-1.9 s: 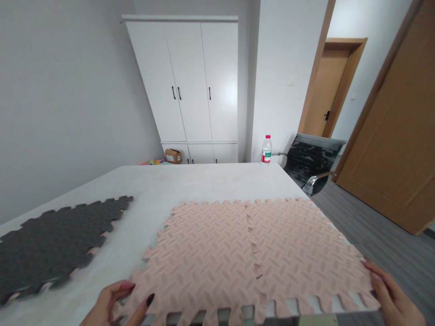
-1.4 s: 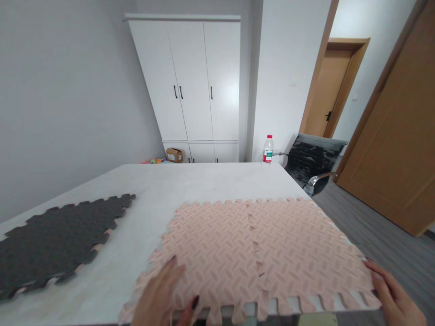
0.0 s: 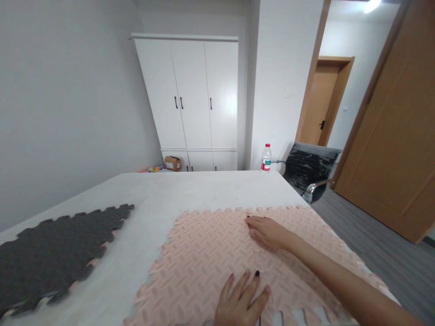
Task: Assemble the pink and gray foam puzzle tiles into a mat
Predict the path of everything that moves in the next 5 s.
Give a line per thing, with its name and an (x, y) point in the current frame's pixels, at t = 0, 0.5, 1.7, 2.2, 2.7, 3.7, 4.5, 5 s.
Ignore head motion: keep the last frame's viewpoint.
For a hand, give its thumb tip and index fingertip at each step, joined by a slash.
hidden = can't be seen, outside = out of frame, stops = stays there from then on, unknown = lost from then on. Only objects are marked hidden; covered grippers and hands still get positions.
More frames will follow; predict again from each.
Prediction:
gray foam puzzle tile: (60, 250) (60, 250) (60, 250) hidden hidden (270, 190) stops
right hand: (253, 233)/(246, 221) (250, 226)/(245, 215) (274, 232)/(267, 218) (291, 225)/(284, 214) (290, 188)/(278, 192) (300, 193)/(300, 196) (300, 198)/(299, 197) (286, 200)/(297, 205)

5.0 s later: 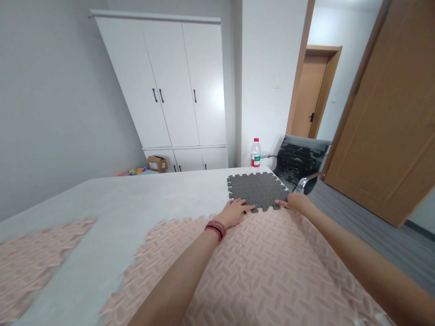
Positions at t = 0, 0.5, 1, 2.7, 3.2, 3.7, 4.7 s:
pink foam puzzle tile: (24, 263) (24, 263) (24, 263) (24, 263) (95, 217) (153, 179) hidden
left hand: (244, 211)/(255, 206) (246, 214)/(257, 210) (255, 218)/(260, 211) unknown
right hand: (276, 201)/(289, 205) (275, 208)/(286, 202) (284, 205)/(289, 194) (299, 205)/(296, 201) stops

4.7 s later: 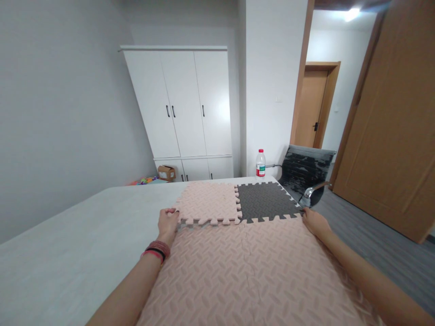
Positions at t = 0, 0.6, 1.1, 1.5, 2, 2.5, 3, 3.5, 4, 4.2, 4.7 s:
right hand: (305, 215)/(304, 213) (306, 215)/(304, 214) (305, 215)/(304, 214) (306, 214)/(304, 213) (304, 213)/(302, 208) (245, 216)/(245, 206) (229, 221)/(232, 210) (222, 223)/(231, 213) (220, 221)/(230, 211) (226, 221)/(232, 211) (271, 204)/(271, 196)

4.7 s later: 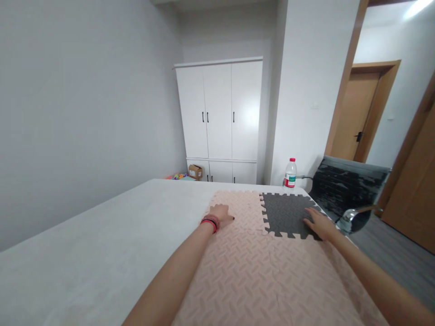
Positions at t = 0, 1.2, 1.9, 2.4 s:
left hand: (232, 216)/(229, 211) (264, 202)/(263, 196) (267, 211)/(267, 206) (269, 215)/(267, 209)
right hand: (304, 219)/(304, 210) (321, 216)/(326, 214) stops

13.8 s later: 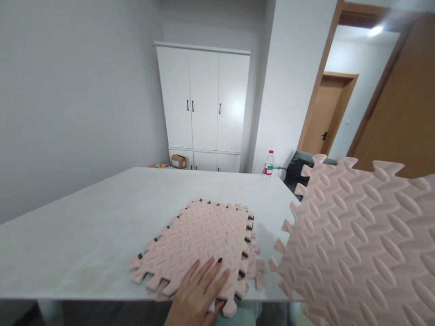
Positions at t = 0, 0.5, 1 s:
left hand: (217, 292)/(229, 272) (254, 296)/(258, 287) (279, 298)/(268, 277)

